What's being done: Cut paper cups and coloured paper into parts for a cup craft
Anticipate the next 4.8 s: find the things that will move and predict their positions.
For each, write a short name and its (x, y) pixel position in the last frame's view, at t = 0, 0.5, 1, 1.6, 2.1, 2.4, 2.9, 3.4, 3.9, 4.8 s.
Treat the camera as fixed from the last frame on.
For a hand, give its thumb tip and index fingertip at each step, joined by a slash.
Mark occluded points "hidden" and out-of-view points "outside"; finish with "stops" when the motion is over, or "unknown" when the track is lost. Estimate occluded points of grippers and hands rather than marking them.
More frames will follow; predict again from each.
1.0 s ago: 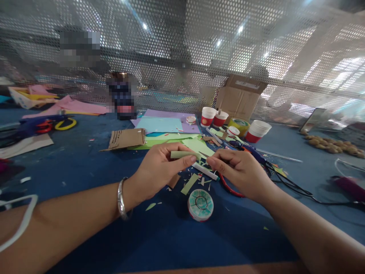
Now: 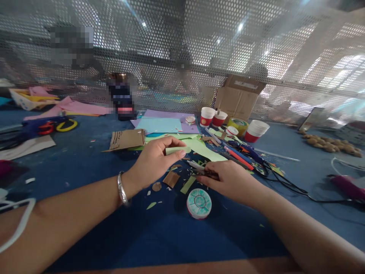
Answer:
small light green paper strip: (178, 150) (187, 161) (186, 164) (179, 180) stops
small dark red-handled snips: (206, 173) (205, 171) (207, 182) (207, 182) (207, 182) (207, 182) (207, 182) hidden hidden hidden
blue marker pen: (233, 151) (233, 151) (233, 151) (238, 144) (214, 148) (218, 148) (210, 163) (206, 172) (206, 175) (206, 176)
translucent marker cap: hidden hidden hidden (226, 144) (191, 154) (196, 161) (177, 189) hidden hidden hidden
left hand: (188, 150)/(186, 148) (190, 160)/(187, 160) (187, 162)/(185, 163) (181, 163)/(182, 166) (192, 157)/(193, 153) (198, 162)/(193, 174) (181, 190)/(179, 192) (180, 200)/(180, 198) (181, 204)/(183, 199) (179, 204)/(181, 201)
right hand: (199, 177)/(213, 182) (205, 175)/(210, 177) (247, 155)/(247, 159) (245, 146)/(245, 146) (227, 145)/(226, 144) (214, 148)/(210, 151) (202, 165)/(198, 164) (198, 177)/(194, 172) (196, 178)/(193, 175) (196, 179)/(194, 177)

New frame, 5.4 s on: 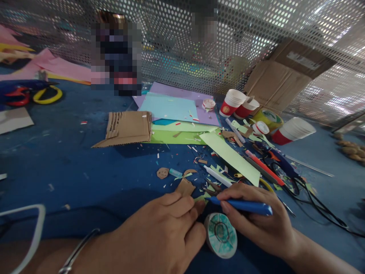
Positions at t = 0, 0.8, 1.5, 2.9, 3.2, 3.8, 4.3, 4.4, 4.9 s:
left hand: (198, 238)/(201, 230) (197, 239)/(197, 230) (199, 237)/(204, 225) (197, 236)/(208, 228) (198, 236)/(210, 227) (197, 236)/(207, 229) (200, 237)/(201, 227) stops

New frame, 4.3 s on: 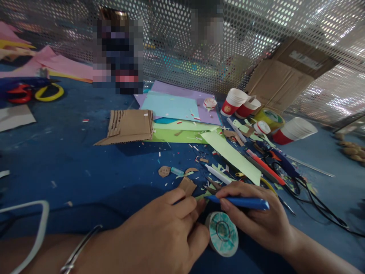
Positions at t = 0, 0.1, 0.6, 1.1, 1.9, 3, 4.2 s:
blue marker pen: (239, 202) (239, 202) (239, 202) (242, 201) (284, 234) outside (290, 194)
translucent marker cap: hidden hidden hidden hidden hidden (215, 219) (234, 177)
right hand: (222, 201)/(219, 198) (222, 200)/(219, 199) (223, 202)/(220, 199) (224, 200)/(221, 197) (249, 216)/(249, 212) (263, 245)/(266, 244) (280, 188)/(277, 177)

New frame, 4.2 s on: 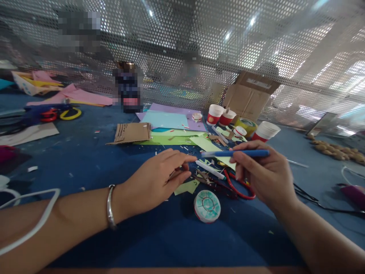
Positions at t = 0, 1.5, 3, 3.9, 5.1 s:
small dark red-handled snips: (216, 185) (221, 185) (226, 160) (223, 166) (225, 192)
translucent marker cap: (208, 155) (225, 149) hidden hidden hidden
small brown cardboard piece: hidden (177, 176) (199, 150) (185, 143) (191, 144)
left hand: (189, 173)/(196, 163) (183, 184)/(177, 171) (205, 146)/(201, 146) (193, 141)/(189, 144) (198, 141)/(189, 146)
right hand: (234, 154)/(235, 150) (218, 187)/(218, 183) (224, 155)/(221, 164) (213, 167)/(217, 171) (239, 179)/(229, 162)

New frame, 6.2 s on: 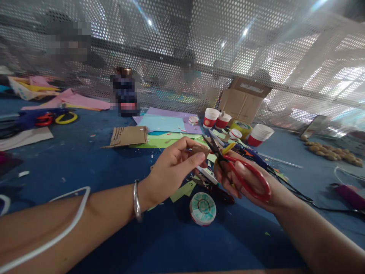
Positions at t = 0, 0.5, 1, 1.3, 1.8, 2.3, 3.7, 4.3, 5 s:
small brown cardboard piece: (199, 154) (198, 154) (200, 157) (201, 161) (200, 162) (202, 160) (202, 163) (203, 159) (203, 162)
scissors with red and yellow handles: (230, 164) (231, 163) (224, 174) (224, 176) (228, 179) (230, 181) (232, 181) (231, 179) (230, 179)
left hand: (207, 154)/(205, 154) (206, 154)/(203, 154) (208, 157)/(204, 161) (210, 161)/(206, 164) (210, 164)/(205, 166) (211, 162)/(203, 167) (212, 167)/(211, 170) (209, 158)/(205, 166) (211, 161)/(206, 169)
right hand: (232, 162)/(221, 168) (216, 170)/(219, 161) (209, 186)/(210, 167) (209, 182)/(212, 173) (212, 181)/(219, 183) (212, 181)/(225, 185) (214, 185)/(228, 188) (213, 183)/(226, 186) (212, 181)/(223, 186)

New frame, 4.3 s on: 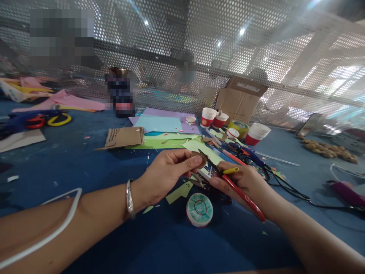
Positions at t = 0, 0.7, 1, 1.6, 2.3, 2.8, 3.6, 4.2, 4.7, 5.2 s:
left hand: (205, 158)/(201, 166) (206, 162)/(202, 170) (205, 159)/(202, 162) (203, 156)/(198, 161) (206, 162)/(201, 166) (207, 164)/(203, 169) (207, 166)/(201, 171) (205, 160)/(201, 166) (207, 162)/(201, 170) (206, 163)/(203, 169)

